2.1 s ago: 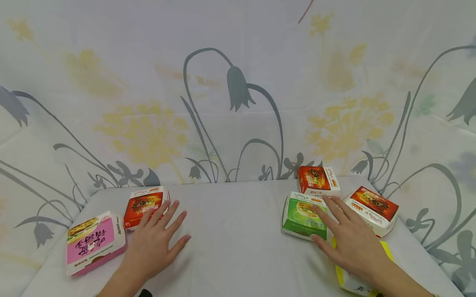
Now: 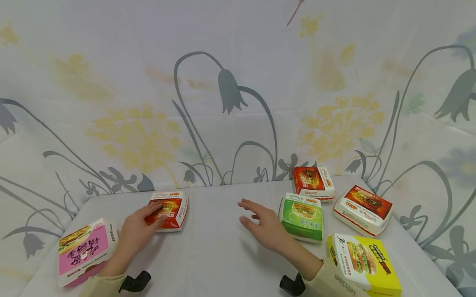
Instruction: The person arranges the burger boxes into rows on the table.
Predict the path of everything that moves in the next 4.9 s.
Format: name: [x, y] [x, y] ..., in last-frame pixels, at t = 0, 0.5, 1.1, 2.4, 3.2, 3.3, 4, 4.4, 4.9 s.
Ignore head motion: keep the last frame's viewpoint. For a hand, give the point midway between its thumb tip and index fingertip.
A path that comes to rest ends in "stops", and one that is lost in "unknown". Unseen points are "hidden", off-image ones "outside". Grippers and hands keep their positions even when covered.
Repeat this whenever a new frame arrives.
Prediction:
red and white burger box: [167, 210] [181, 210] [187, 212] [189, 210] [189, 209] [189, 209] [188, 211] [192, 213] [193, 212]
left hand: [168, 209] [182, 211] [188, 213] [177, 211] [179, 209] stops
right hand: [240, 211] [221, 200] [208, 196] [212, 203] [210, 209] [210, 210] [215, 204] [210, 201] [211, 204]

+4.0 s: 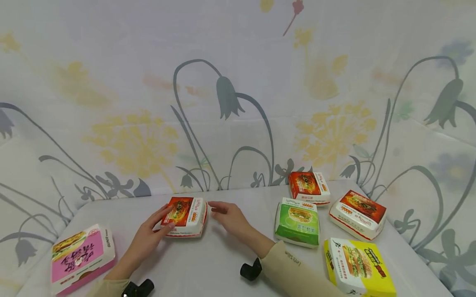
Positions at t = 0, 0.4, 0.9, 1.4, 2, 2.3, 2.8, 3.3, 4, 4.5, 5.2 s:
red and white burger box: [185, 216] [189, 218] [190, 217] [190, 216] [188, 215] [189, 214] [188, 211] [188, 210] [189, 205] stops
right hand: [212, 209] [208, 206] [208, 209] [207, 213] [205, 217] [205, 215] [202, 215] [202, 214] [204, 207] stops

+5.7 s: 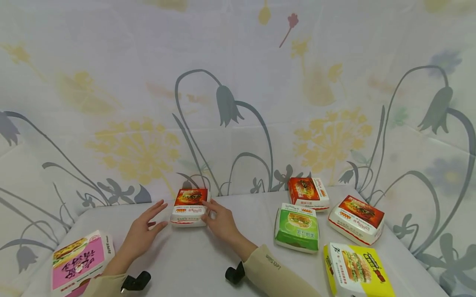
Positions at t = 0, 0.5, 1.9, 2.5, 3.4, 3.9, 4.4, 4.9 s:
pink burger box: [83, 264] [83, 264] [122, 262] [153, 262] [182, 255] [184, 254] [183, 254] [187, 253]
left hand: [170, 212] [123, 221] [116, 246] [148, 245] [178, 236] [178, 235] [173, 244] [180, 250]
right hand: [205, 208] [206, 209] [197, 219] [190, 229] [193, 233] [197, 233] stops

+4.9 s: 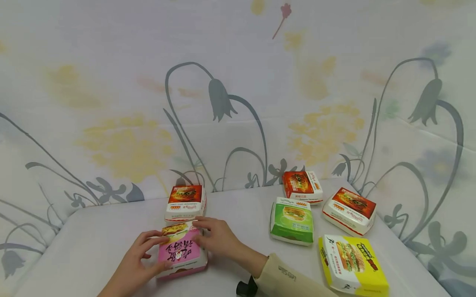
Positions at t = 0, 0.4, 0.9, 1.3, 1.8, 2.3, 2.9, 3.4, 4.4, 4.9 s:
left hand: [176, 247] [175, 249] [171, 247] [169, 244] [167, 243] [172, 241] [178, 240] [179, 240] [175, 251] [171, 247]
right hand: [195, 229] [195, 229] [196, 230] [201, 230] [203, 231] [203, 233] [198, 228] [197, 232] [198, 235] [196, 239]

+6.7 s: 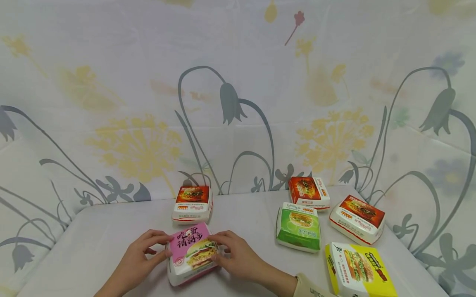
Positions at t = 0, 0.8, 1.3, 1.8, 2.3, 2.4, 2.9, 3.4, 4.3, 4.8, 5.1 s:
green burger box: [298, 227] [298, 227] [298, 227] [298, 227] [298, 227] [298, 227] [298, 227] [299, 227] [287, 226] [271, 224] [264, 222]
right hand: [210, 246] [206, 248] [204, 247] [232, 220] [289, 196] [297, 195] [313, 198] [307, 206] [294, 209] [280, 208] [273, 207]

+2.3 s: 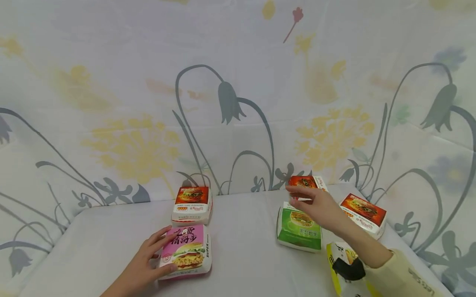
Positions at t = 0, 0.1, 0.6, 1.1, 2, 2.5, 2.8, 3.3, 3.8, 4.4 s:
green burger box: [300, 226] [300, 226] [300, 226] [300, 227] [288, 226] [272, 224] [265, 222] [251, 218] [244, 214] [240, 212]
left hand: [183, 246] [183, 246] [182, 245] [182, 244] [182, 245] [183, 245] [184, 246] [184, 243] [187, 211] [213, 202]
right hand: [289, 196] [298, 195] [314, 197] [308, 206] [295, 209] [281, 208] [274, 207] [261, 202] [255, 198] [253, 197]

